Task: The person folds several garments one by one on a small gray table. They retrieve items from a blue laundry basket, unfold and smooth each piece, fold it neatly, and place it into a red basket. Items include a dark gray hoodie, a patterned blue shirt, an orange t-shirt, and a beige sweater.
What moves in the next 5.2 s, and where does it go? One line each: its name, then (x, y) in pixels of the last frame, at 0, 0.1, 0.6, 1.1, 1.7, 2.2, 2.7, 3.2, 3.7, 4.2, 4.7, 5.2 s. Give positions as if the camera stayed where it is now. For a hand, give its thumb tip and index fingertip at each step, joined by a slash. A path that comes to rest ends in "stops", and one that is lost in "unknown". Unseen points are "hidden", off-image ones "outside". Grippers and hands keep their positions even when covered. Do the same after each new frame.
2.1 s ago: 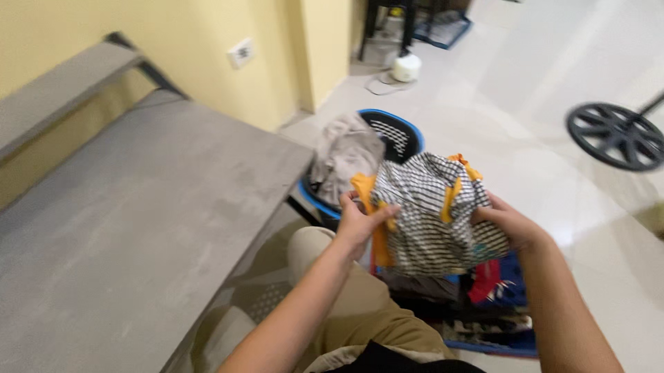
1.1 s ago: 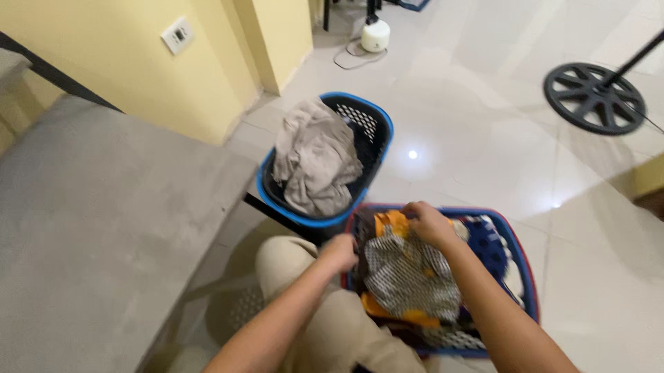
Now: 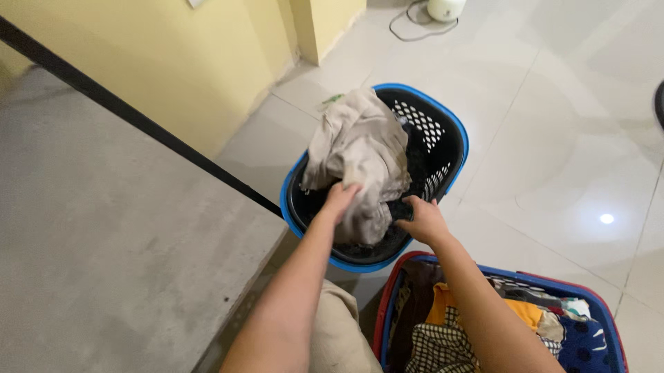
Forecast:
beige ribbed sweater: (358, 157) (357, 161) (356, 180) outside outside outside outside outside outside outside outside outside
left hand: (361, 185)/(360, 184) (381, 167)/(384, 161) (171, 41)/outside unknown
right hand: (398, 223)/(406, 198) (384, 231)/(404, 191) (462, 197)/(478, 169) outside outside outside outside outside outside outside outside outside

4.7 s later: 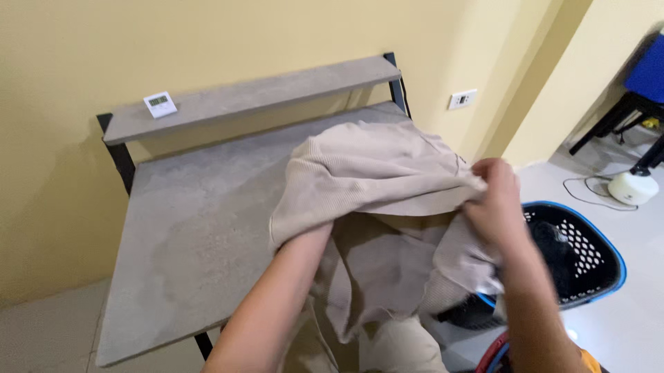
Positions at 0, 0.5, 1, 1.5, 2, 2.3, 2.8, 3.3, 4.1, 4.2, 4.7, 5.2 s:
beige ribbed sweater: (379, 197) (384, 191) (357, 228) (365, 232) (356, 242) (330, 240) (324, 235) (318, 240) (321, 241) (320, 240) (316, 235) (320, 234)
left hand: (331, 155)/(331, 129) (331, 150)/(333, 133) (229, 210)/(236, 196) (186, 187)/(196, 164) (233, 197)/(251, 170) (173, 197)/(175, 192) (96, 232)/(113, 236) (242, 208)/(236, 202) (305, 251)/(301, 255) (299, 232)/(289, 224) (275, 161)/(278, 158) (221, 158)/(215, 150)
right hand: (463, 195)/(476, 164) (376, 220)/(379, 209) (462, 169)/(449, 164) (369, 225)/(368, 205) (361, 245)/(353, 233) (463, 149)/(447, 153) (484, 142)/(472, 141) (381, 187)/(380, 172) (324, 240)/(335, 237) (326, 235)/(341, 234) (343, 221)/(345, 202) (382, 132)/(376, 131)

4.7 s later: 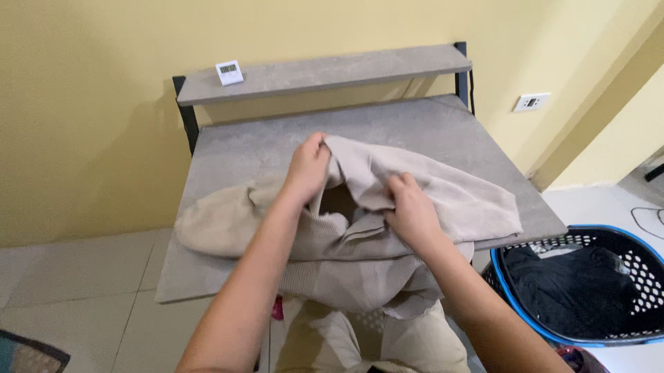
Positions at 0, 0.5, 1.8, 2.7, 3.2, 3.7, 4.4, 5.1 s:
beige ribbed sweater: (358, 220) (361, 220) (353, 216) (356, 197) (355, 203) (364, 202) (353, 178) (334, 121)
left hand: (330, 142)/(332, 140) (280, 133)/(275, 125) (300, 218)/(275, 208) (274, 182)/(272, 164) (264, 242)/(268, 224) (168, 203)/(164, 207) (174, 146)/(181, 137) outside
right hand: (386, 210)/(391, 192) (440, 127)/(433, 125) (430, 215)/(452, 204) (472, 185)/(469, 169) (454, 235)/(446, 222) (593, 171)/(582, 163) (574, 146)/(554, 136) (538, 27)/outside

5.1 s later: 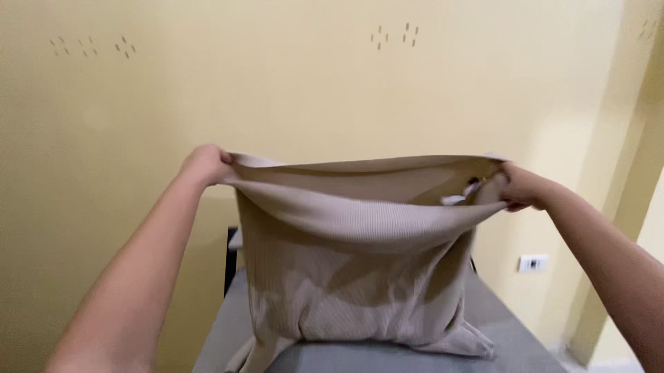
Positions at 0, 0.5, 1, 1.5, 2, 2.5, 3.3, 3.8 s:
beige ribbed sweater: (358, 259) (359, 237) (374, 233) (378, 248) (384, 170) (377, 234) (393, 258) (360, 224)
left hand: (232, 173)/(228, 162) (223, 134)/(226, 130) (206, 122)/(215, 124) (236, 163)/(241, 162) (190, 42)/(196, 40) (215, 168)/(206, 153) (353, 94)/(366, 81) (255, 57)/(255, 36)
right hand: (502, 195)/(495, 175) (530, 129)/(513, 110) (534, 129)/(520, 123) (523, 158)/(518, 160) (594, 71)/(596, 63) (547, 172)/(562, 151) (406, 128)/(418, 125) (433, 205)/(419, 215)

